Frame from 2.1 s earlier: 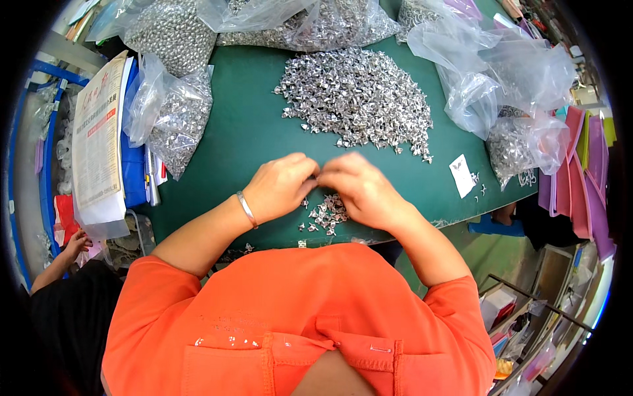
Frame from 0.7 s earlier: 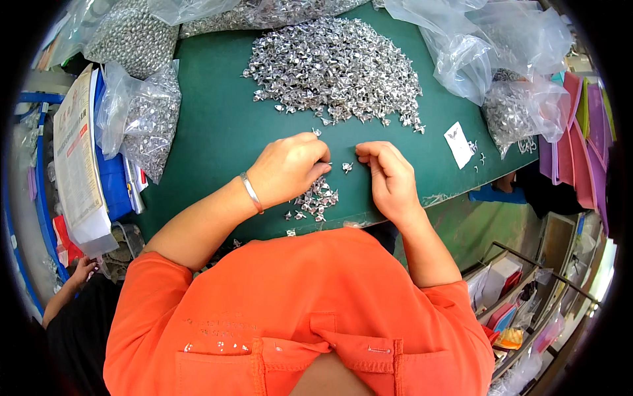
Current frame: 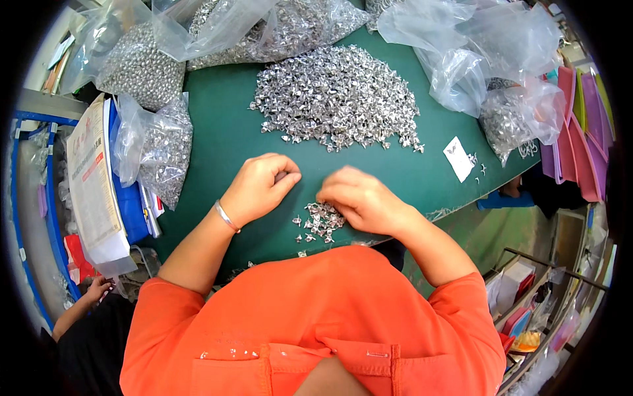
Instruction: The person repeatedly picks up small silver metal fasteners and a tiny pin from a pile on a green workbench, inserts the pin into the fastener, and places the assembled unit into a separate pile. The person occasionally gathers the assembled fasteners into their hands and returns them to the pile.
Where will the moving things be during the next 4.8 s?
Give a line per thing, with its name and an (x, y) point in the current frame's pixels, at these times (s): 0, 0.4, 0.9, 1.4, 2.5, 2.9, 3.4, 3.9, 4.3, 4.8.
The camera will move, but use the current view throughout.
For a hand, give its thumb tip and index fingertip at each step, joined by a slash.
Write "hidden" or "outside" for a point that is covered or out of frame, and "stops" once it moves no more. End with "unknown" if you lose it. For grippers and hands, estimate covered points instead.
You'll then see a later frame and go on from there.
left hand: (297, 176)/(295, 172) (322, 165)/(326, 150) (321, 165)/(319, 156) (322, 184)/(325, 178) (330, 186)/(330, 180) (356, 168)/(358, 161) (349, 174)/(347, 167) (344, 180)/(348, 172) (329, 182)/(330, 178) (344, 173)/(348, 161)
right hand: (338, 196)/(324, 189) (371, 173)/(356, 159) (355, 186)/(355, 180) (348, 166)/(343, 162) (372, 175)/(377, 168) (390, 151)/(390, 142) (379, 160)/(382, 150) (371, 200)/(360, 189) (392, 163)/(381, 152) (387, 175)/(386, 170)

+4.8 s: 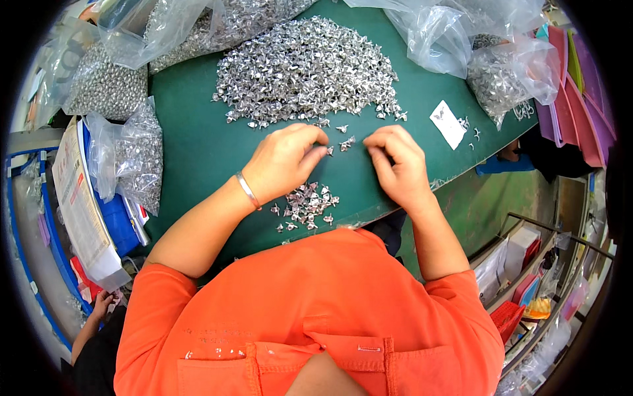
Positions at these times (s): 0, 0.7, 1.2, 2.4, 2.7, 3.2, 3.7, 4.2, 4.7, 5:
handful of silver fasteners: hidden hidden hidden hidden (301, 162) (251, 164) (249, 162) (250, 161) (253, 164) (251, 167)
left hand: (322, 153)/(324, 140) (307, 150)/(306, 144) (325, 165)/(323, 158) (325, 159)/(322, 151) (305, 130)/(317, 151) (248, 133)/(254, 145) (246, 133)/(252, 144) (247, 134)/(254, 145) (250, 136)/(258, 149) (249, 137)/(256, 150)
right hand: (369, 150)/(367, 144) (353, 147)/(354, 139) (391, 146)/(387, 140) (369, 162)/(372, 154) (338, 141)/(339, 130) (338, 148)/(339, 142) (355, 150)/(352, 138) (327, 136)/(314, 128) (338, 132)/(335, 122) (364, 140)/(364, 137)

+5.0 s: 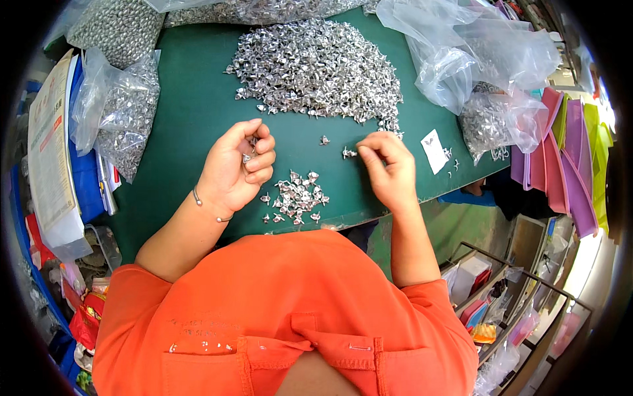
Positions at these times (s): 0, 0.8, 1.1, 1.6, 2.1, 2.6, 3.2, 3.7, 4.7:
left hand: (253, 119)/(260, 133) (252, 119)/(257, 132) (251, 123)/(257, 135) (320, 139)/(316, 130) (303, 175)/(305, 172) (300, 165)/(301, 161) (322, 141)/(324, 137) (326, 142)/(328, 135) (312, 149)/(316, 139)
right hand: (361, 149)/(362, 146) (371, 156)/(372, 150) (341, 183)/(343, 178) (343, 156)/(345, 150) (390, 142)/(392, 122) (357, 157)/(360, 150) (368, 160)/(370, 155) (353, 155)/(354, 147) (351, 170)/(357, 156)

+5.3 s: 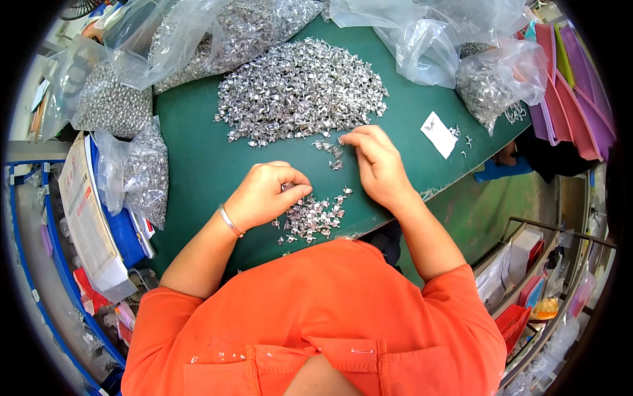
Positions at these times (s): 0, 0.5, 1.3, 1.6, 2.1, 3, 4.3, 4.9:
handful of silver fasteners: hidden hidden (278, 174) (256, 164) hidden hidden hidden hidden
left hand: (306, 190)/(306, 185) (318, 180)/(320, 168) (289, 155)/(296, 155) (260, 141)/(266, 153) (72, 161)/(72, 155) (95, 150)/(88, 142) (307, 169)/(310, 162) (305, 170)/(308, 163)
right hand: (357, 150)/(346, 140) (343, 171)/(342, 166) (338, 175)/(336, 171) (335, 176)/(333, 170) (350, 169)/(349, 162) (341, 187)/(343, 183) (338, 164)/(338, 156) (343, 198)/(338, 190)

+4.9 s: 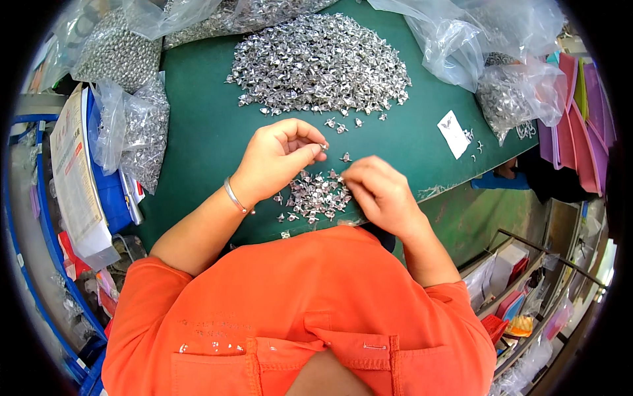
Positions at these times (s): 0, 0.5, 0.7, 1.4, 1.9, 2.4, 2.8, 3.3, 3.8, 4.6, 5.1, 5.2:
small silver fastener: hidden hidden hidden hidden (332, 123) (322, 127) (325, 134) (327, 137) hidden hidden hidden hidden
left hand: (316, 147)/(320, 140) (314, 157)/(318, 150) (327, 182)/(328, 167) (101, 109)/(99, 104) (325, 132)/(331, 120) (316, 132)/(318, 125) (319, 142)/(324, 129) (323, 143)/(325, 125) (322, 160)/(325, 150) (315, 168)/(319, 154) stops
right hand: (351, 182)/(348, 172) (351, 162)/(351, 157) (350, 165)/(350, 156) (335, 180)/(335, 175) (359, 140)/(356, 133) (351, 141)/(348, 134) (351, 154)/(350, 147) (351, 167)/(349, 160) (378, 135)/(375, 127) (344, 167)/(344, 160) (351, 171)/(343, 163) (371, 135)/(364, 122)

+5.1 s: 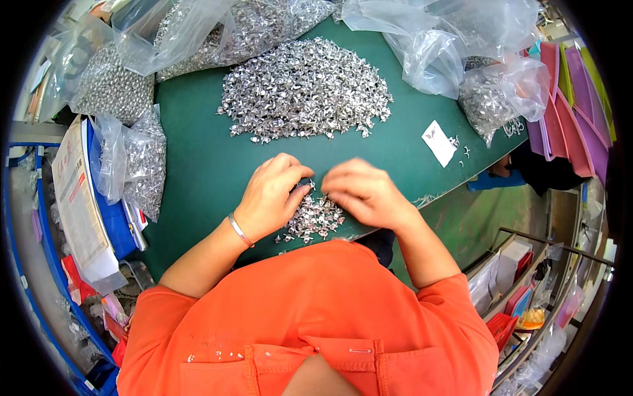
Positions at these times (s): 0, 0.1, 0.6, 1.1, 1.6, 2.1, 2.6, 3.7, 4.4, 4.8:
left hand: (304, 189)/(309, 175) (304, 188)/(309, 174) (301, 174)/(306, 165) (320, 164)/(325, 158) (316, 176)/(316, 168) (315, 200)/(317, 191) (307, 163)/(311, 158) (309, 164)/(314, 156) (315, 199)/(319, 196) (317, 150)/(321, 139)
right hand: (341, 190)/(332, 183) (358, 153)/(349, 142) (362, 158)/(357, 148) (360, 144)/(362, 135) (365, 143)/(364, 133) (345, 149)/(329, 139) (386, 147)/(379, 134) (337, 163)/(335, 157) (349, 169)/(343, 161) (360, 161)/(357, 152)

